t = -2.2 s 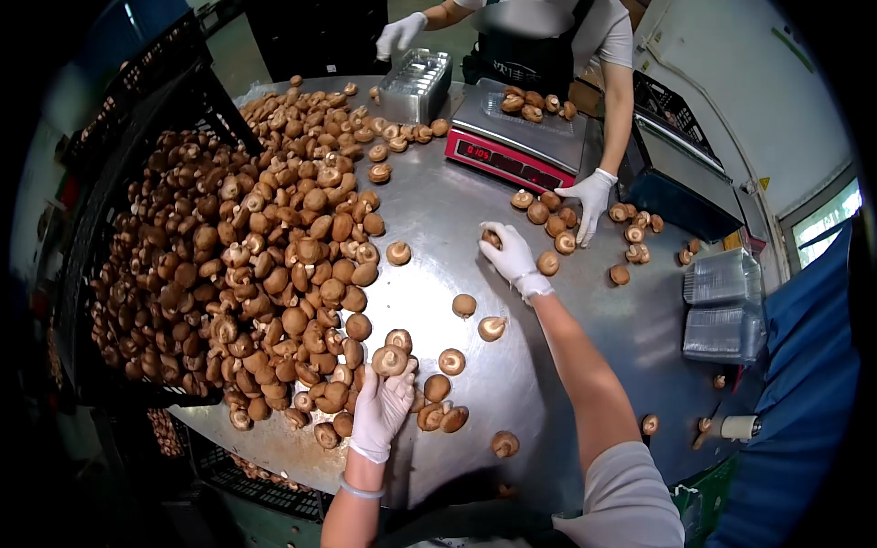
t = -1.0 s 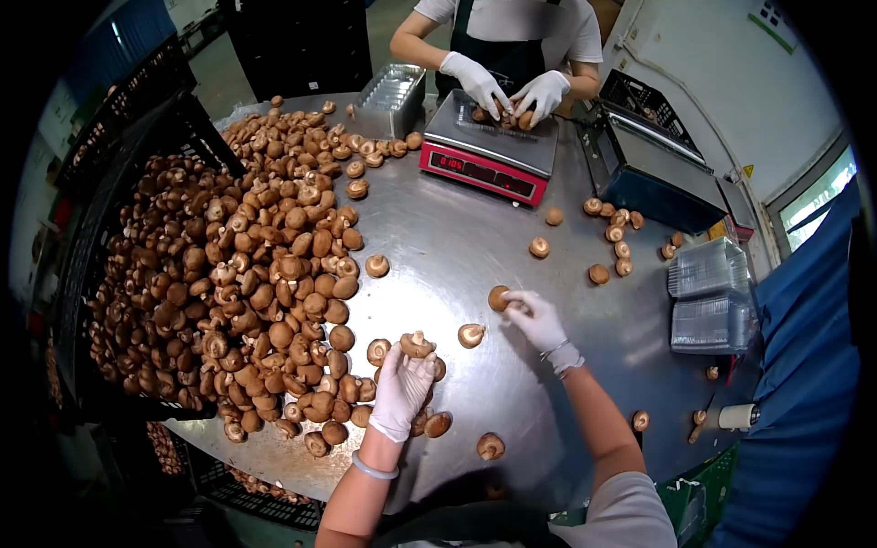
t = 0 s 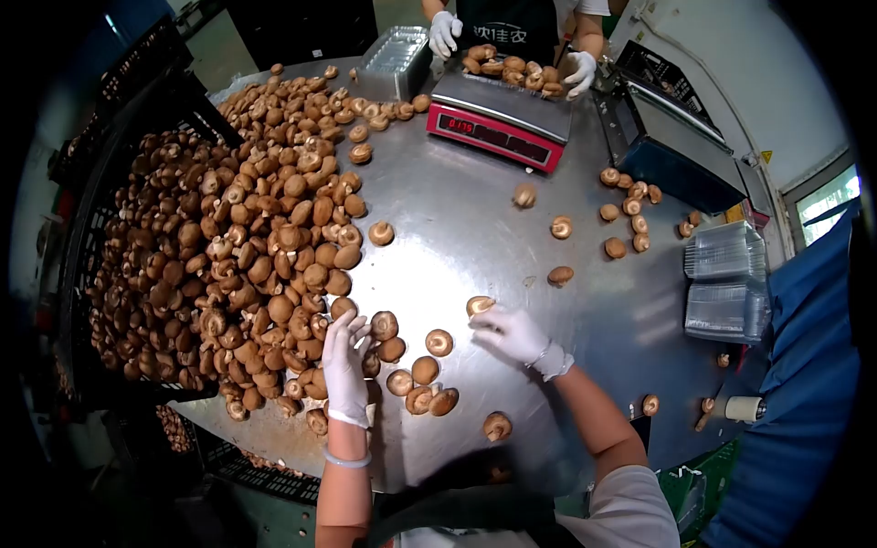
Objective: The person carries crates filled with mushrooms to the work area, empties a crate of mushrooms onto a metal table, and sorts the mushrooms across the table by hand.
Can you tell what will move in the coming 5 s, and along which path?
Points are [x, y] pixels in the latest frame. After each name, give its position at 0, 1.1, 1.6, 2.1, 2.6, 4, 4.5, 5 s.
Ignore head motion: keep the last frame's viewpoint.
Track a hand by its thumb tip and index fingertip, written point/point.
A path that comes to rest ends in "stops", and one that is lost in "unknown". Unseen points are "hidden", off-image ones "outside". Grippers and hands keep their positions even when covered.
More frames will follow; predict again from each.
brown shiitake mushroom: [497, 426] [497, 426] [503, 422] [492, 431] [437, 431] hidden hidden hidden
brown shiitake mushroom: hidden [401, 418] [399, 441] [392, 455] hidden hidden hidden hidden
flat shiitake mushroom: [444, 401] [444, 401] [444, 401] [444, 401] [461, 427] hidden hidden hidden
brown shiitake mushroom: hidden hidden hidden hidden hidden hidden [307, 436] [320, 457]
handful of brown mushrooms: hidden hidden hidden hidden hidden [312, 429] [311, 438] [355, 428]
left hand: [343, 327]/[354, 313] [400, 422]/[406, 404] [391, 442]/[399, 419] [388, 463]/[388, 440] [409, 455]/[418, 447] [347, 450]/[334, 421] [317, 442]/[302, 420] [310, 471]/[308, 432]
right hand: [485, 322]/[482, 310] [511, 268]/[527, 223] [493, 441]/[492, 406] [485, 448]/[472, 424] [438, 439]/[425, 428] [347, 441]/[331, 418] [335, 428]/[327, 400] [401, 372]/[356, 382]

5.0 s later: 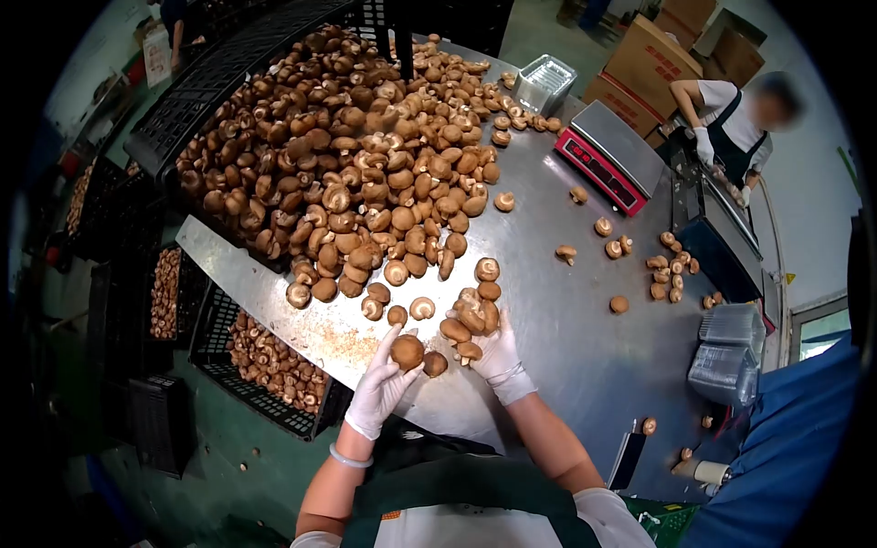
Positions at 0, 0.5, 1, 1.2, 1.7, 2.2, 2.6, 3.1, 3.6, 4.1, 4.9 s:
brown shiitake mushroom: [407, 352] [364, 347] [406, 336] [416, 326] [419, 331] [421, 335] hidden hidden hidden hidden hidden
handful of brown mushrooms: [469, 326] [483, 332] [461, 331] [476, 329] [476, 327] [470, 333] [474, 323] [512, 302] [608, 233] [608, 233] hidden
left hand: [396, 360]/[399, 327] [343, 350]/[364, 343] [390, 342]/[411, 330] [403, 332]/[424, 318] [428, 321]/[431, 299] [419, 318]/[436, 299] [458, 318]/[461, 302] [426, 334]/[445, 330] [253, 367]/[241, 357] [439, 375]/[446, 359] [349, 348]/[352, 334]
right hand: [505, 303]/[464, 298] [516, 313]/[479, 314] [496, 320]/[461, 308] [504, 318]/[467, 307] [505, 319]/[472, 304] [511, 320]/[483, 304] [488, 312]/[471, 295] [532, 279]/[515, 281] [528, 269]/[524, 260] [493, 299]/[468, 291] [400, 332]/[394, 308]

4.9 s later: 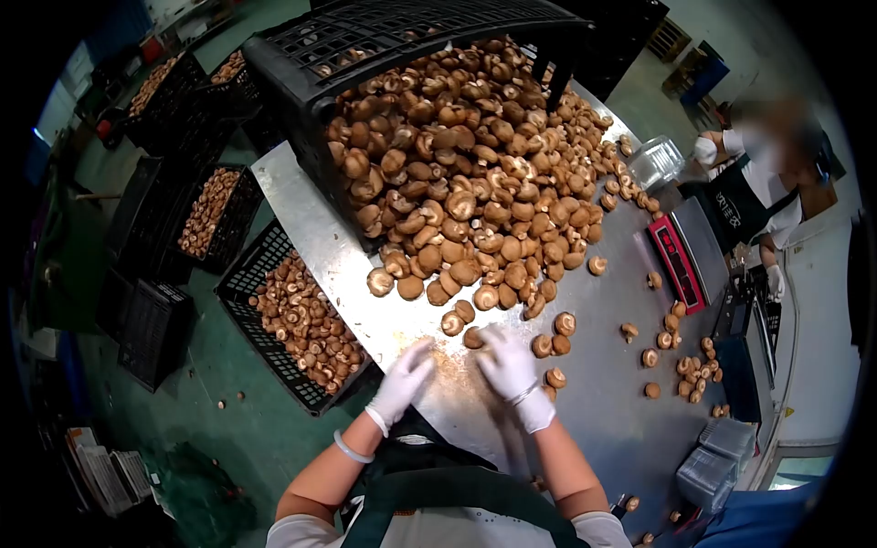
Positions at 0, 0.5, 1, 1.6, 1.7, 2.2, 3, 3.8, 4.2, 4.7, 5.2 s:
handful of brown mushrooms: hidden hidden hidden hidden hidden [486, 322] [452, 346] [496, 354] [587, 375] [667, 329] [667, 329]
brown shiitake mushroom: hidden hidden [392, 297] [407, 319] [406, 338] [392, 341] [361, 300] hidden hidden hidden hidden
left hand: [425, 358]/[428, 343] [414, 327]/[419, 305] [390, 306]/[388, 284] [404, 334]/[405, 313] [400, 346]/[404, 326] [387, 359]/[391, 335] [352, 281]/[369, 289] [480, 327]/[495, 324] [610, 346]/[607, 339] [562, 390]/[566, 367] [352, 346]/[340, 323]
right hand: [478, 358]/[481, 334] [450, 313]/[455, 293] [460, 271]/[460, 248] [451, 301]/[439, 272] [448, 307]/[439, 282] [482, 311]/[492, 283] [438, 364]/[436, 327] [546, 354]/[517, 338] [621, 377]/[599, 356] [613, 333]/[598, 323] [465, 308]/[465, 296]

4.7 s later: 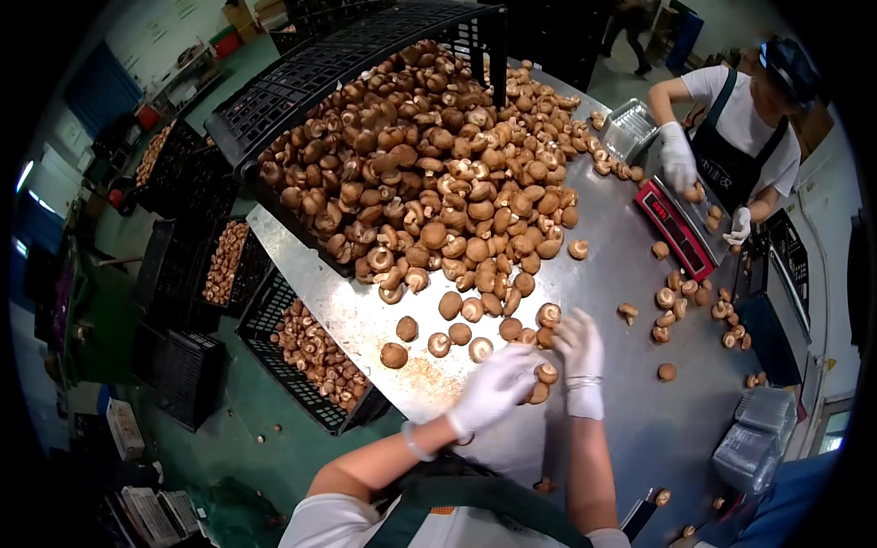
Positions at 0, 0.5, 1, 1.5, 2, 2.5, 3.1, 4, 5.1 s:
handful of brown mushrooms: hidden hidden hidden hidden hidden hidden hidden [458, 285] [551, 327]
left hand: [531, 383]/[533, 358] [337, 361]/[323, 342] [397, 296]/[384, 264] [406, 303]/[398, 280] [423, 342]/[423, 323] [390, 338]/[376, 316] [355, 319]/[339, 303] [354, 317]/[346, 307] [387, 311]/[376, 293]
right hand: [588, 316]/[574, 308] [432, 314]/[432, 303] [428, 255]/[423, 226] [431, 282]/[430, 250] [448, 328]/[450, 305] [468, 366]/[469, 334] [470, 263]/[478, 237] [458, 298]/[446, 265] [565, 312]/[555, 296]

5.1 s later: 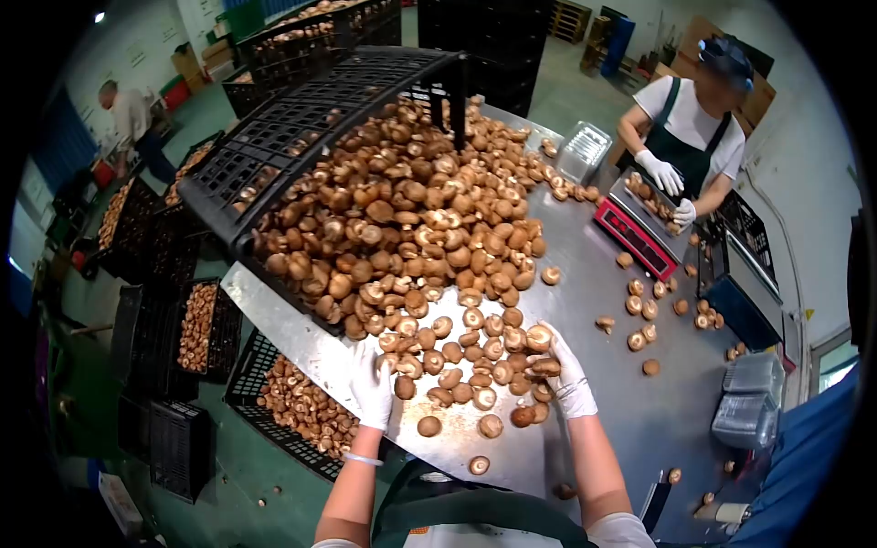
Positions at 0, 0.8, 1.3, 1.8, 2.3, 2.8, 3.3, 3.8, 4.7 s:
handful of brown mushrooms: [541, 352] [487, 368] [637, 316] [643, 324] stops
brown shiitake mushroom: hidden hidden [453, 376] [468, 385] [436, 412] [428, 433] hidden hidden hidden
handful of brown mushrooms: hidden hidden hidden hidden hidden hidden [474, 351] [460, 371] [384, 409]
left hand: [387, 364]/[373, 349] [483, 374]/[480, 358] [435, 395]/[439, 385] [472, 394]/[475, 386] [430, 393]/[445, 383] [422, 421]/[436, 406] [314, 425]/[292, 408] [401, 393]/[398, 377] [383, 425]/[396, 413]
right hand: [553, 337]/[540, 324] [500, 363]/[494, 345] [653, 322]/[630, 312] [491, 327]/[498, 317] [491, 354]/[504, 339] [454, 393]/[456, 381] [470, 337]/[468, 333] [460, 380]/[456, 355] [373, 434]/[375, 401]

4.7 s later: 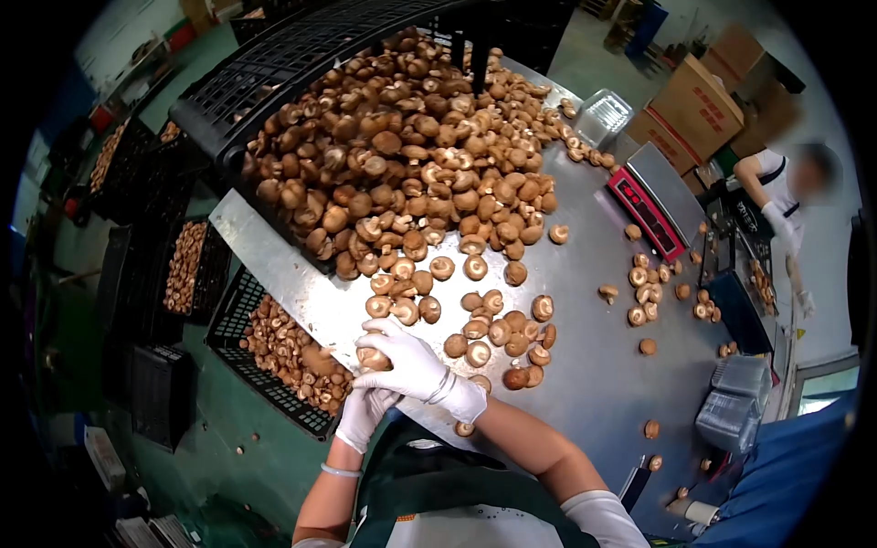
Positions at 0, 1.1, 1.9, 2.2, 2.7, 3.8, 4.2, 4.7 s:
handful of brown mushrooms: [373, 356] [500, 390] [586, 368] [662, 321] hidden hidden hidden hidden
small shiitake mushroom: [465, 427] [465, 427] [465, 427] [465, 427] [465, 427] [465, 426] [455, 421] [471, 382]
handful of brown mushrooms: hidden hidden hidden hidden [498, 346] [556, 334] [559, 341] [489, 416]
left hand: [369, 374]/[383, 362] [435, 372]/[453, 358] [466, 350]/[474, 340] [433, 372]/[431, 360] [476, 353]/[470, 338] [471, 432]/[475, 412] [464, 404]/[475, 395] [482, 395]/[479, 370]
right hand: [359, 385]/[363, 347] [518, 371]/[488, 367] [613, 365]/[586, 344] [673, 340]/[658, 309] [487, 354]/[496, 338] [546, 341]/[559, 327] [546, 351]/[555, 329] [503, 388]/[475, 386]

